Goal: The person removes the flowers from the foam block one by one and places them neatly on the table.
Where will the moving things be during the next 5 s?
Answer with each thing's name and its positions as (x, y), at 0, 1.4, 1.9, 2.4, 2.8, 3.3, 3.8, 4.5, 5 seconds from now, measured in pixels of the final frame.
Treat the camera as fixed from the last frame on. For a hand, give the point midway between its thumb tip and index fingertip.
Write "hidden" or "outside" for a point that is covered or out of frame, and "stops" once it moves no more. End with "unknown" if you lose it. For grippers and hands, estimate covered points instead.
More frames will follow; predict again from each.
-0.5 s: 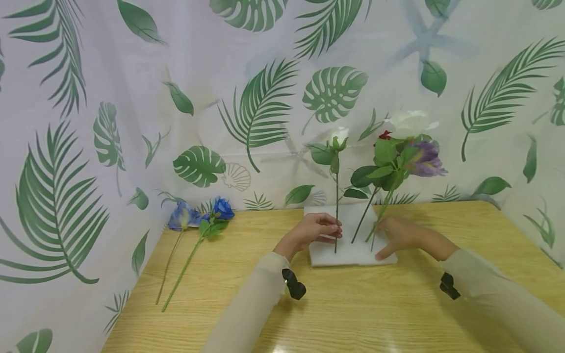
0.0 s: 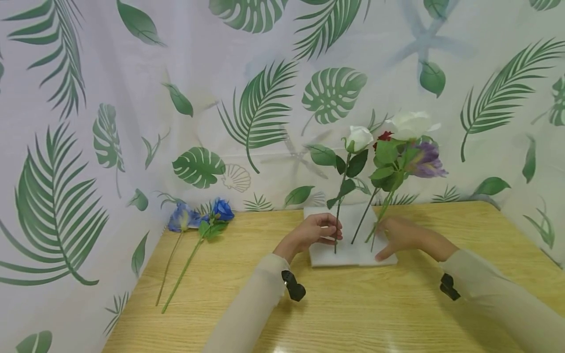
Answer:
small white rosebud with stem: (345, 174) (337, 165) (326, 164) (300, 168) (271, 171) (246, 184) (233, 198) (231, 214) (226, 224)
left hand: (342, 225) (342, 219) (326, 218) (298, 219) (276, 217) (250, 229) (236, 239) (231, 251) (224, 258)

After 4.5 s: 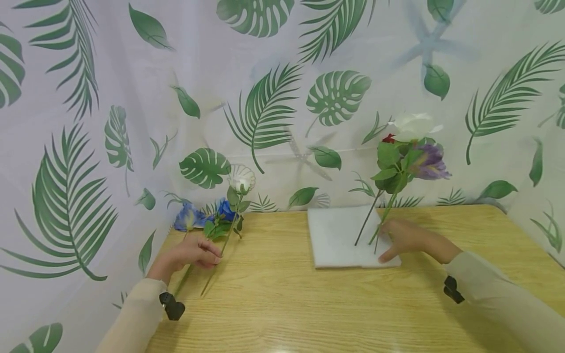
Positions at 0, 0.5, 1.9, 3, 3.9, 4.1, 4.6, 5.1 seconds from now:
small white rosebud with stem: (236, 214) (230, 223) (227, 234) (232, 240) (226, 240) stops
left hand: (235, 250) (229, 258) (226, 263) (226, 266) (226, 253) (235, 238) (286, 218) (337, 212)

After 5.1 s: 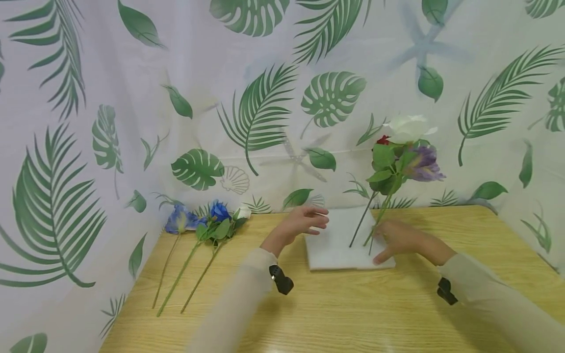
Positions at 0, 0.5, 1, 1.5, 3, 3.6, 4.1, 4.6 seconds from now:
red flower with stem: (376, 187) (376, 187) (375, 187) (364, 184) (347, 184) (342, 183) (334, 181) (326, 176)
left hand: (331, 213) (355, 217) (364, 216) (361, 219) (352, 222) (350, 220) (345, 218) (338, 215)

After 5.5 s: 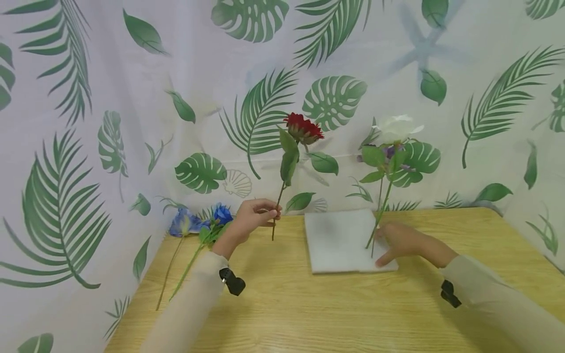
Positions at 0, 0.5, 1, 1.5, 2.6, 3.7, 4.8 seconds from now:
red flower with stem: (287, 170) (265, 179) (249, 187) (237, 195) (237, 223) (242, 239) (239, 245)
left hand: (288, 208) (267, 213) (254, 221) (242, 226) (238, 247) (240, 259) (238, 262)

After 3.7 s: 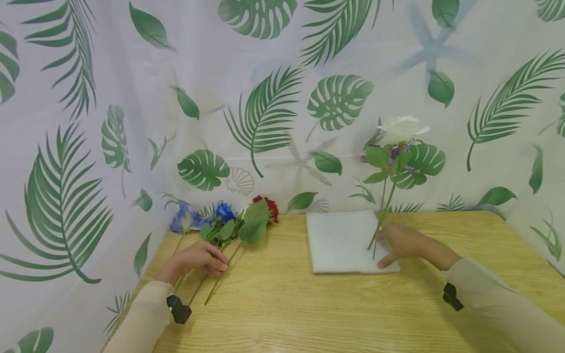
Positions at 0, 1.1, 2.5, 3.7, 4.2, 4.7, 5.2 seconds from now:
left hand: (241, 257) (240, 260) (242, 259) (241, 253) (257, 224) (314, 218) (358, 212)

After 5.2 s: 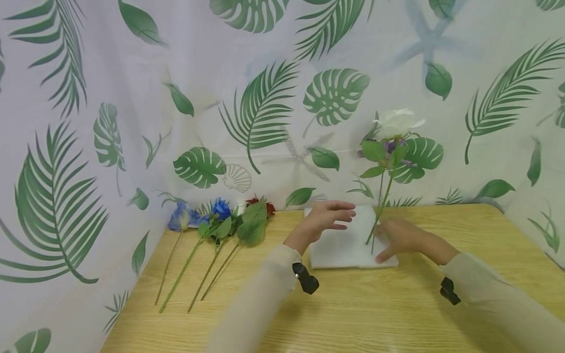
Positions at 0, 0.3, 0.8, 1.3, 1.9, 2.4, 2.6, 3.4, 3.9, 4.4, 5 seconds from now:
purple flower with thin stem: (382, 176) (382, 176) (382, 176) (380, 178) (365, 183) (364, 185) (363, 187) (348, 191) (345, 182) (333, 185) (308, 178)
left hand: (356, 208) (367, 207) (376, 207) (380, 204) (373, 205) (371, 211) (370, 214) (366, 212) (357, 206) (343, 204) (320, 201)

